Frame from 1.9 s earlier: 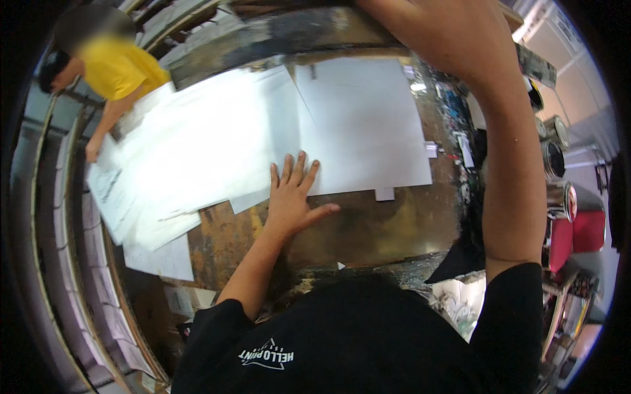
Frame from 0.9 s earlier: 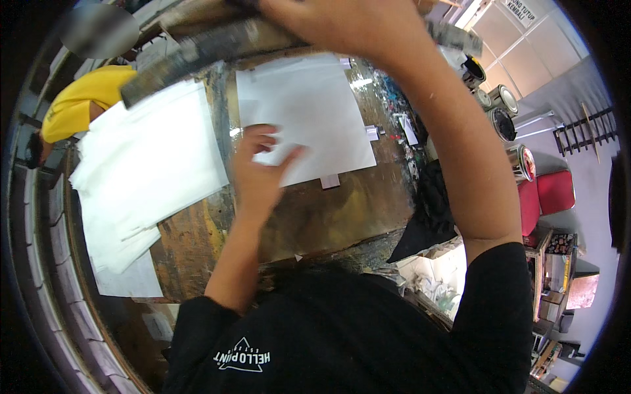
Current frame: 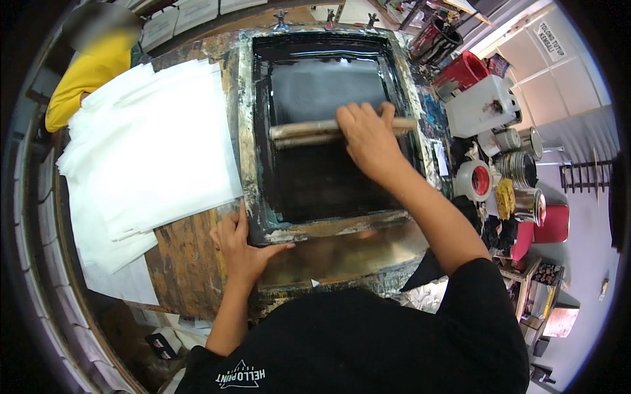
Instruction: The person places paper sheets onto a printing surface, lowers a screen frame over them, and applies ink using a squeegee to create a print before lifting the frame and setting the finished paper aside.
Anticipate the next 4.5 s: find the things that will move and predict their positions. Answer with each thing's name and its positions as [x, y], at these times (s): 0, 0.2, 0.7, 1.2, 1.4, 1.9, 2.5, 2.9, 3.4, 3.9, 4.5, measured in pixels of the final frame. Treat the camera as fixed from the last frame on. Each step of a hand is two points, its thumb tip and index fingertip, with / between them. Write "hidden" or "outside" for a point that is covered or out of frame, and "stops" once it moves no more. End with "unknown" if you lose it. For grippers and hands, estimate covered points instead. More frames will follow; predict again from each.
wooden screen printing frame: [330, 133] [330, 129] [339, 125] [365, 71] [358, 14] [321, 16] [326, 52] [325, 48] [414, 0] [349, 109] [333, 126]
wooden squeegee: [340, 130] [329, 68] [360, 165] [415, 18] outside outside [419, 16] [412, 6] [391, 54] [374, 91] [332, 47]
white paper sheet: [352, 147] [352, 147] [352, 147] [352, 147] [337, 129] [300, 136] [95, 241] [95, 241] [95, 241] hidden hidden
white paper sheet: [170, 146] [170, 146] [170, 146] [170, 146] [170, 146] [170, 146] [170, 146] [293, 126] [336, 127] [355, 200] hidden
left hand: [290, 248]/[243, 202] [290, 250]/[241, 203] [291, 237]/[237, 192] [232, 109]/[212, 96] [275, 74]/[270, 72] [205, 106]/[204, 111] [204, 186]/[184, 169] [354, 215]/[329, 159] [397, 229]/[387, 172] [263, 211]/[191, 137] [291, 248]/[240, 203]
right hand: [353, 130]/[344, 122] [340, 74]/[332, 57] [371, 165]/[361, 145] [416, 21]/[448, 6] outside outside [421, 17]/outside [408, 6]/outside outside/[491, 35] [386, 113]/[397, 65] [339, 54]/[333, 37]

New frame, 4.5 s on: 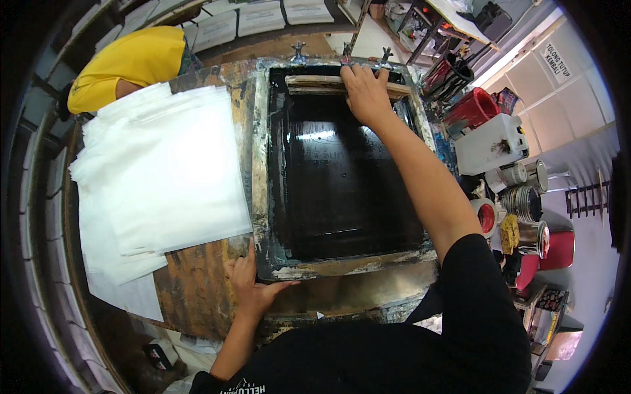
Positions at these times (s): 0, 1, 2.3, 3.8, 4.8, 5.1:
wooden screen printing frame: [345, 167] [355, 166] [324, 61] [351, 72] [382, 100] [371, 156]
wooden squeegee: [347, 87] [363, 229] [423, 6] outside [435, 54] [417, 119]
white paper sheet: hidden hidden [302, 191] [137, 176] hidden hidden
white paper sheet: [182, 172] [182, 172] [182, 172] [353, 174] [360, 195] [387, 346]
left hand: [298, 283]/[251, 237] [292, 268]/[255, 231] [208, 157]/[209, 161] [397, 259]/[386, 198] [363, 265]/[356, 212] [303, 226]/[247, 167]
right hand: [353, 94]/[348, 77] [369, 236]/[366, 226] [445, 4]/[463, 8] outside/[460, 45] [419, 29]/[452, 54] [388, 134]/[429, 105]

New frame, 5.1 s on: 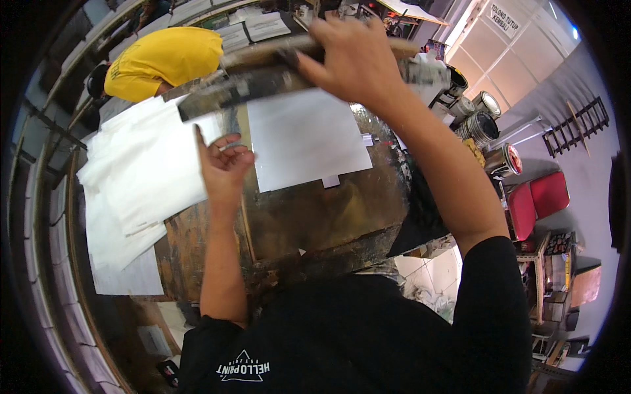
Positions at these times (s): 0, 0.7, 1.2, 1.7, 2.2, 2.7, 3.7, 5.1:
wooden screen printing frame: [291, 79] [306, 131] [307, 133] [298, 95] [280, 28] [265, 51] [280, 55] [301, 120]
wooden squeegee: [311, 51] [315, 140] [296, 79] [325, 109] [296, 1] [300, 16] [305, 27] [317, 119]
white paper sheet: [308, 138] [308, 138] [308, 138] [308, 138] [306, 122] [232, 132] [155, 121] hidden
white paper sheet: [158, 163] [158, 163] [158, 163] [158, 163] [158, 163] [158, 163] [305, 138] hidden
left hand: [268, 155]/[225, 124] [280, 228]/[240, 199] [277, 229]/[233, 195] [241, 158]/[194, 137] [262, 96]/[255, 92] [172, 159]/[174, 159] [363, 202]/[343, 156] [279, 214]/[235, 184]
right hand: [293, 61]/[319, 44] [327, 142]/[315, 131] [302, 84]/[292, 71] [322, 117]/[330, 92] outside/[330, 4] [305, 10]/outside [283, 15]/[326, 18] [329, 124]/[315, 100]

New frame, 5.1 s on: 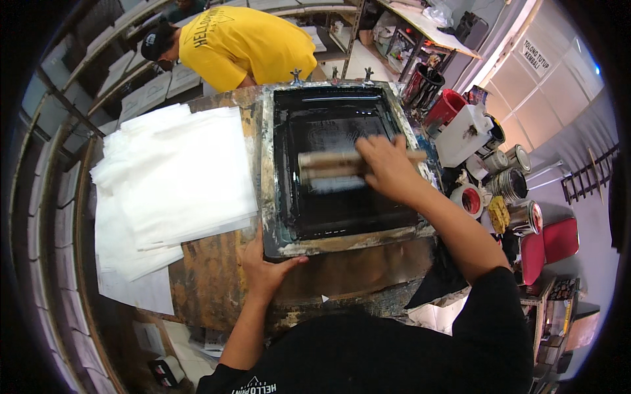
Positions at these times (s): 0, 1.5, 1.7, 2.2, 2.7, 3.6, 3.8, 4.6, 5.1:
wooden screen printing frame: [340, 163] [350, 167] [351, 154] [329, 77] [322, 99] [329, 105] [329, 100] [341, 148] [345, 165]
wooden squeegee: [357, 164] [365, 221] [375, 197] [363, 36] [369, 59] [370, 72] [365, 66] [365, 152] [363, 183]
white paper sheet: hidden hidden [324, 234] [343, 172] [263, 188] [157, 202] [157, 202] hidden hidden
white paper sheet: [192, 177] [192, 177] [192, 177] [192, 177] [192, 177] [224, 161] [250, 180] [346, 171] hidden
left hand: [305, 258]/[262, 220] [302, 252]/[263, 220] [280, 232]/[239, 196] [292, 117]/[287, 112] [189, 189]/[189, 192] [243, 187]/[237, 188] [313, 251]/[294, 206] [390, 259]/[391, 207] [303, 247]/[261, 210]
right hand: [368, 170]/[358, 143] [355, 230]/[363, 208] [361, 207]/[378, 183] [360, 38]/[390, 39] [370, 57]/[387, 34] [375, 71]/[385, 42] [344, 44]/[391, 69] unknown

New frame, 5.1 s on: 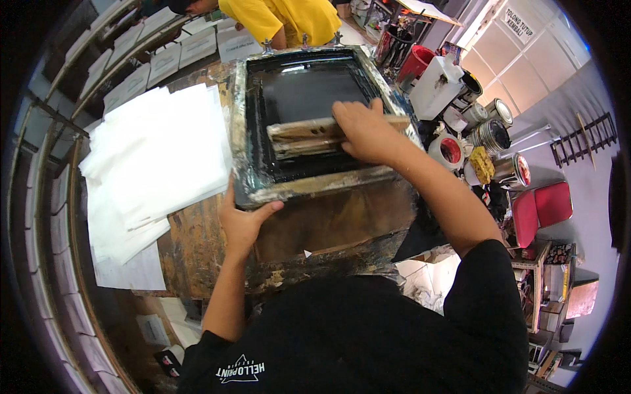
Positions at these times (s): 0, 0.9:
wooden squeegee: [335, 134] [307, 73]
left hand: [280, 200]/[238, 170] [287, 231]/[242, 194]
right hand: [347, 145]/[339, 118] [314, 79]/[305, 64]

